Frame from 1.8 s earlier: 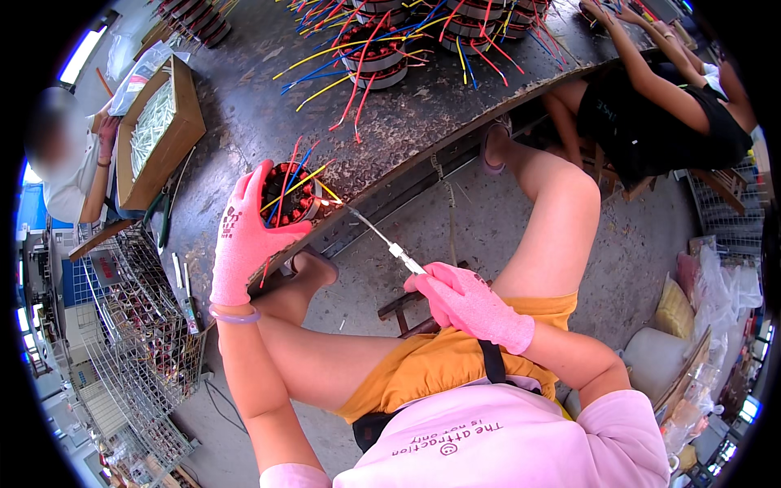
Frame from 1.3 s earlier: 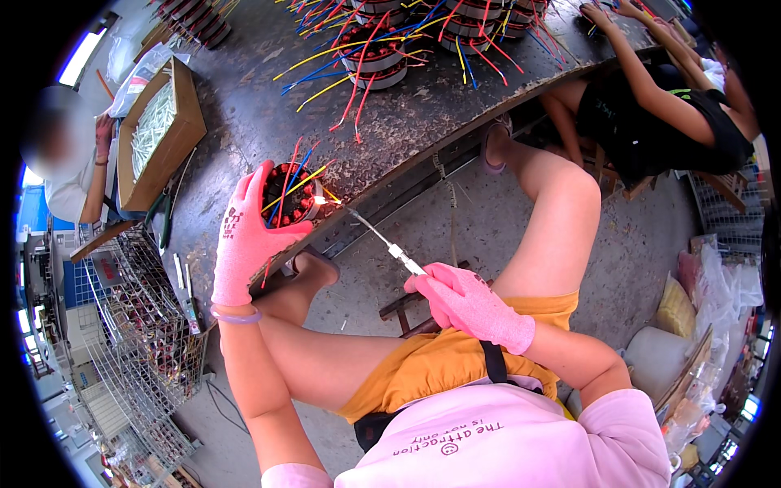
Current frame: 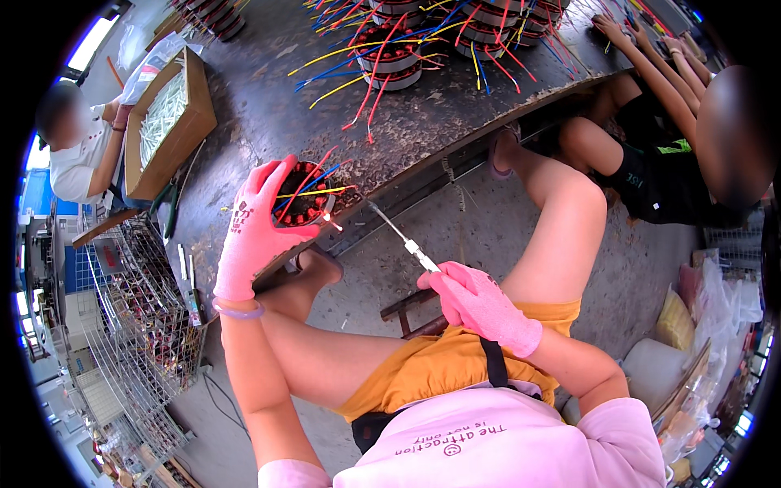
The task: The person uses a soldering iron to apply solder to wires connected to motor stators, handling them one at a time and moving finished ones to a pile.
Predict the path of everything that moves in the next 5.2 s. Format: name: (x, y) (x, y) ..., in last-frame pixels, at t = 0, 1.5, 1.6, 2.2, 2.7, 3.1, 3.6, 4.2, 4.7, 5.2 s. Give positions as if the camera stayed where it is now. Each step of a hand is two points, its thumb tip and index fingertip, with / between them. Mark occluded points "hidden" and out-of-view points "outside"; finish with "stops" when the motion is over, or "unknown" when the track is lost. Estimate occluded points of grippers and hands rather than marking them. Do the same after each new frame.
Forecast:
right hand: (435, 276)/(424, 290) (434, 279)/(424, 291) (435, 280)/(424, 291) (436, 278)/(427, 292) (437, 293)/(426, 295) (435, 276)/(424, 289) stops

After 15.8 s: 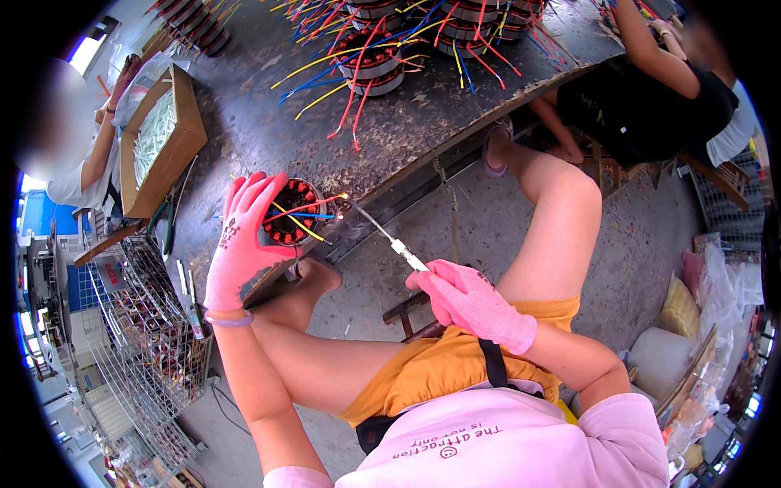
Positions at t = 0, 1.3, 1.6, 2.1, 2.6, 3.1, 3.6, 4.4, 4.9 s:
motor stator with colored wires: (290, 211) (288, 210) (290, 210) (289, 210) (290, 210) (290, 210) (289, 210) (289, 210) (272, 193)
white-handled soldering torch: (398, 246) (395, 249) (398, 249) (398, 248) (397, 248) (397, 248) (399, 249) (396, 248) (422, 239)
left hand: (291, 250)/(283, 176) (288, 251)/(281, 181) (289, 251)/(283, 180) (287, 249)/(282, 181) (287, 250)/(282, 180) (292, 251)/(280, 181) (288, 251)/(282, 180) (289, 252)/(279, 180) (286, 225)/(253, 173)
right hand: (423, 279)/(417, 292) (422, 281)/(417, 298) (422, 282)/(417, 294) (422, 284)/(416, 295) (421, 284)/(417, 296) (422, 281)/(416, 296) (419, 284)/(413, 293) (420, 280)/(416, 296) (448, 271)/(433, 284)

